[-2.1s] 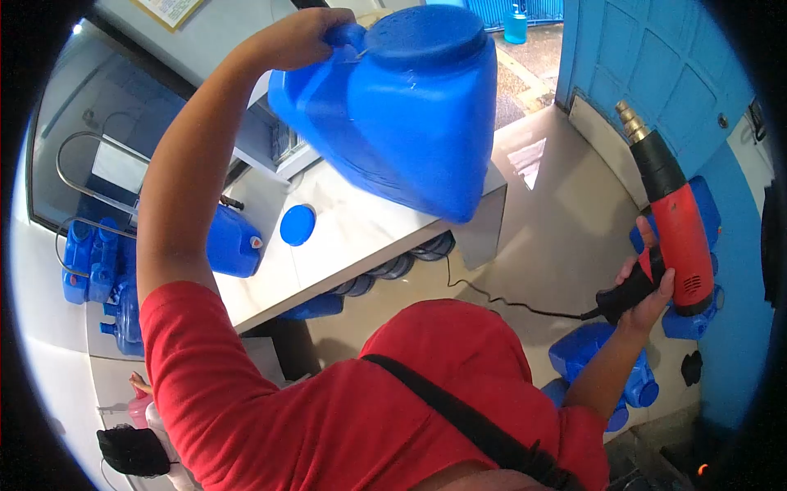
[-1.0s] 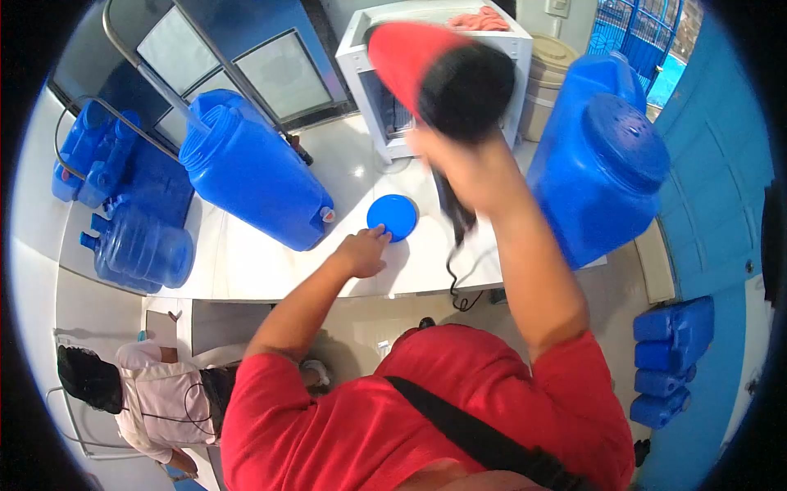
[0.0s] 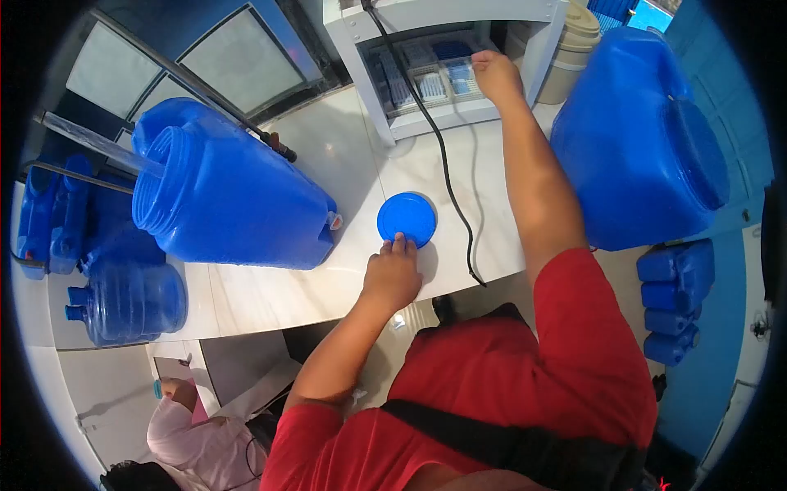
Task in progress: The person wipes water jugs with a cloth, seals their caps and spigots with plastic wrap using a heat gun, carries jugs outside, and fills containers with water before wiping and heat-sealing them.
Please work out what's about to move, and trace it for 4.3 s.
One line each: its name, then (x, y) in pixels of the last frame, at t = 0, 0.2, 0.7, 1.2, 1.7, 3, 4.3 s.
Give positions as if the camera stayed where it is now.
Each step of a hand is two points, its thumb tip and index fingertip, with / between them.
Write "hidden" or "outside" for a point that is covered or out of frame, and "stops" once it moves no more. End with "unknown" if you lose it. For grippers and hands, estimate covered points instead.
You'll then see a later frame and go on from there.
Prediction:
red and black heat gun: hidden hidden hidden hidden outside (531, 308) (651, 321)
small printed plastic seal: hidden hidden (433, 68) (442, 167) (371, 178) hidden (598, 248)
left hand: (417, 277)/(407, 241) (418, 276)/(406, 241) (415, 269)/(404, 235) (431, 163)/(435, 163) (360, 179)/(372, 175) (447, 271)/(439, 262) (590, 262)/(582, 242)
right hand: (475, 60)/(471, 57) (442, 72)/(440, 69) (440, 64)/(441, 64) (453, 167)/(458, 152) (387, 184)/(393, 184) (557, 358)/(556, 300) (643, 353)/(642, 344)

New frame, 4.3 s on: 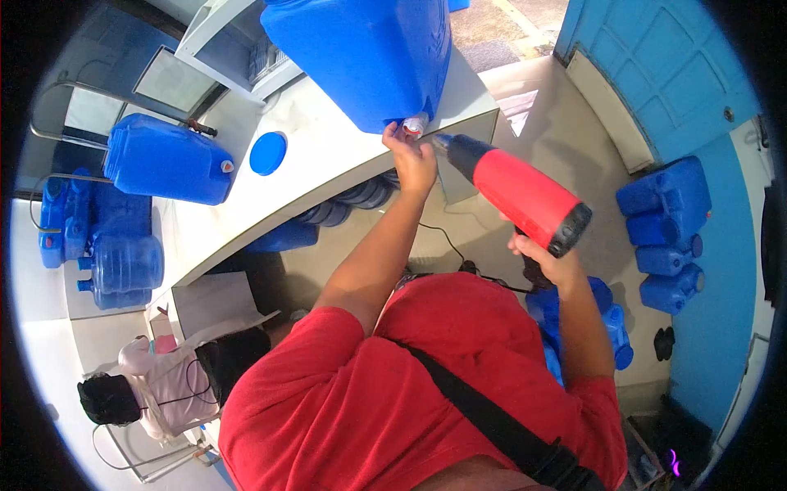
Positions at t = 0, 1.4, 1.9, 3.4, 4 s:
red and black heat gun: (516, 194) (574, 188) (405, 97) outside outside
left hand: (420, 144)/(396, 123) (370, 132)/(337, 119) (399, 142)/(382, 119) (124, 137)/(119, 135) (123, 131)/(114, 139)
right hand: (516, 244)/(516, 232) (583, 246)/(564, 197) (417, 169)/(383, 98) (167, 117)/(166, 114) (201, 124)/(201, 122)

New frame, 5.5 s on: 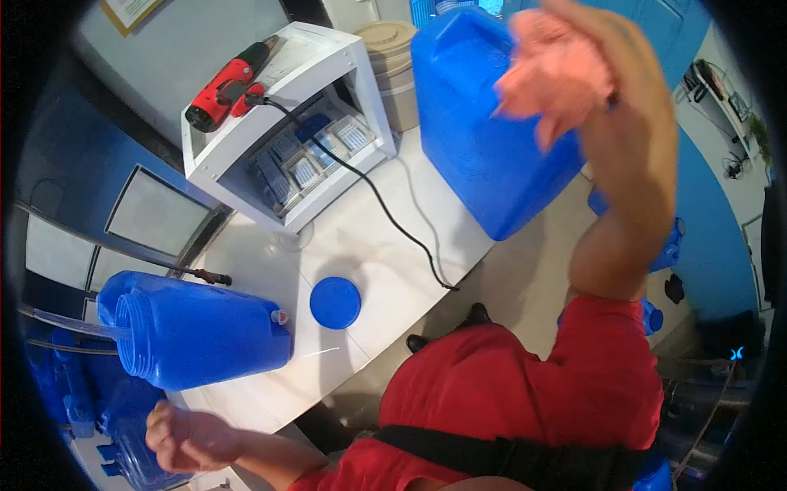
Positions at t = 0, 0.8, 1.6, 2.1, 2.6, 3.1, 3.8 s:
capped blue water jug: (486, 129) (507, 146) (533, 126) (527, 127) (520, 127) (504, 145) (501, 134)
pink cloth: (553, 74) (597, 60) (582, 79) (559, 125) (539, 162) (568, 131) (605, 90)
left hand: (179, 436)/(157, 427) (519, 22)/(512, 24) (530, 30)/(514, 31) unknown
right hand: (568, 54)/(550, 2) (601, 91)/(591, 82) (538, 133)/(531, 100) unknown

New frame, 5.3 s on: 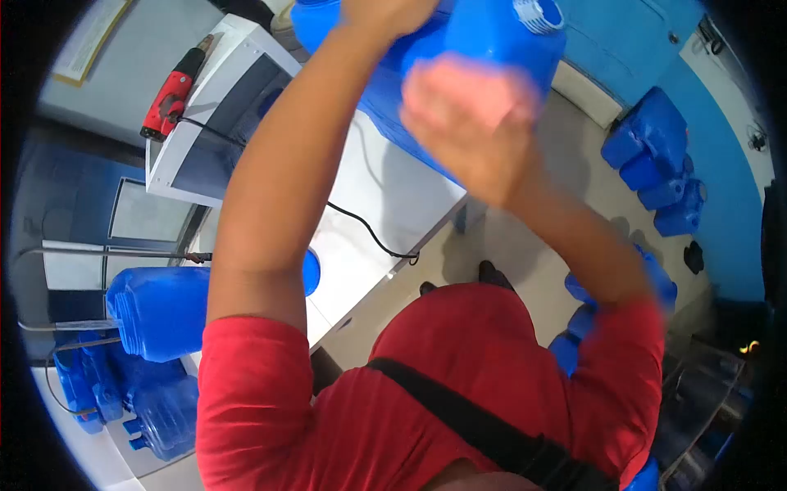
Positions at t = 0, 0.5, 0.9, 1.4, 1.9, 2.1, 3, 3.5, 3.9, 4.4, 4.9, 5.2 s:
capped blue water jug: (449, 55) (451, 80) (446, 78) (409, 103) (400, 82) (403, 75) (348, 84) stops
pink cloth: (473, 88) (553, 77) (578, 84) (511, 48) (507, 50) (527, 109) (251, 233) (214, 96) (208, 42) (140, 273) (143, 264) (132, 270)
left hand: outside outside outside outside outside outside (271, 267)/(225, 229) (94, 338)/(101, 333) (107, 276)/(116, 290) (109, 286)/(113, 288) (106, 290)/(111, 288) (108, 313)/(117, 308)
right hand: (451, 148)/(432, 127) (547, 103)/(557, 78) (581, 109)/(575, 78) (474, 70)/(472, 45) (499, 80)/(490, 55) (537, 116)/(526, 109) (249, 231)/(239, 199) (197, 69)/(215, 51) (186, 43)/(199, 23) (133, 265)/(132, 260) (144, 265)/(145, 264) (172, 268)/(177, 269)

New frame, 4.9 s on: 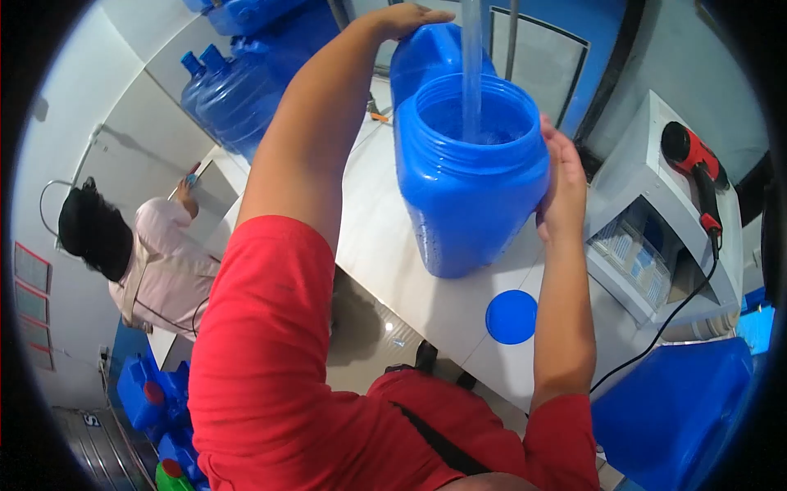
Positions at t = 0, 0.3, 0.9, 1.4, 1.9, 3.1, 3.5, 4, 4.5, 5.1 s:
pink cloth: (547, 133) (526, 100) (483, 46) (503, 71) (424, 148) (461, 257) (528, 186) (523, 98) (490, 47) (456, 180)
left hand: (436, 12)/(430, 16) (421, 25)/(416, 35) (420, 26)/(410, 36) (415, 28)/(410, 39) (421, 51)/(412, 31) (411, 32)/(413, 44) (410, 33)/(414, 45) (409, 29)/(410, 41) (416, 30)/(408, 41) (333, 264)/(312, 184)
right hand: (555, 145)/(541, 131) (537, 181)/(521, 171) (474, 56)/(465, 40) (525, 80)/(500, 73) (406, 213)/(402, 180) (450, 274)/(439, 265) (531, 170)/(508, 165) (519, 101)/(499, 103) (487, 66)/(471, 59) (418, 228)/(411, 190)

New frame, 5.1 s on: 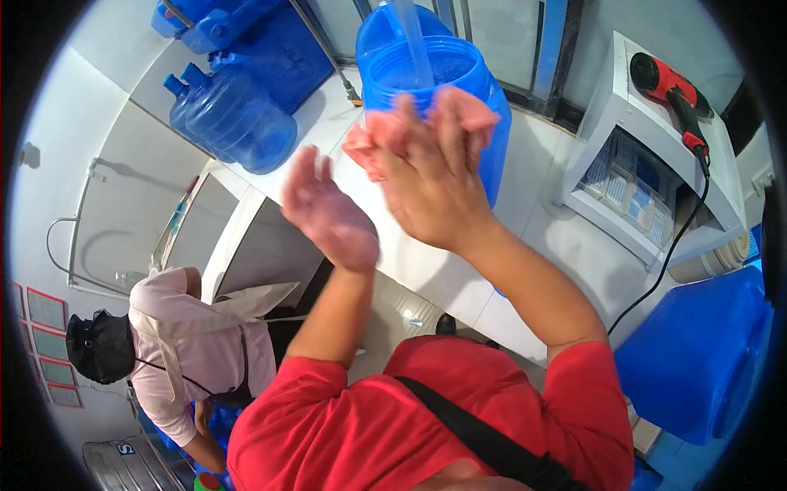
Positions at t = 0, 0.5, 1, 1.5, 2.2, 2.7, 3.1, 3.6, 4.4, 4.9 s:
pink cloth: (418, 126) (358, 78) (370, 149) (380, 32) (356, 133) (394, 195) (352, 87) (401, 226) (511, 130) (499, 188)
left hand: (317, 212)/(293, 151) (343, 82)/(382, 91) (365, 149)/(374, 129) (389, 38)/(391, 33) (349, 133)/(358, 95) (389, 184)/(400, 167) (351, 82)/(378, 83) (409, 231)/(407, 218) (387, 138)/(364, 83) (385, 139)/(367, 86)
right hand: (393, 176)/(378, 140) (518, 85)/(521, 73) (450, 99)/(451, 94) (527, 120)/(501, 107) (530, 124)/(500, 108) (526, 122)/(500, 106) (526, 123)/(500, 107) (495, 197)/(494, 182) (516, 98)/(489, 101) (501, 131)/(480, 144)

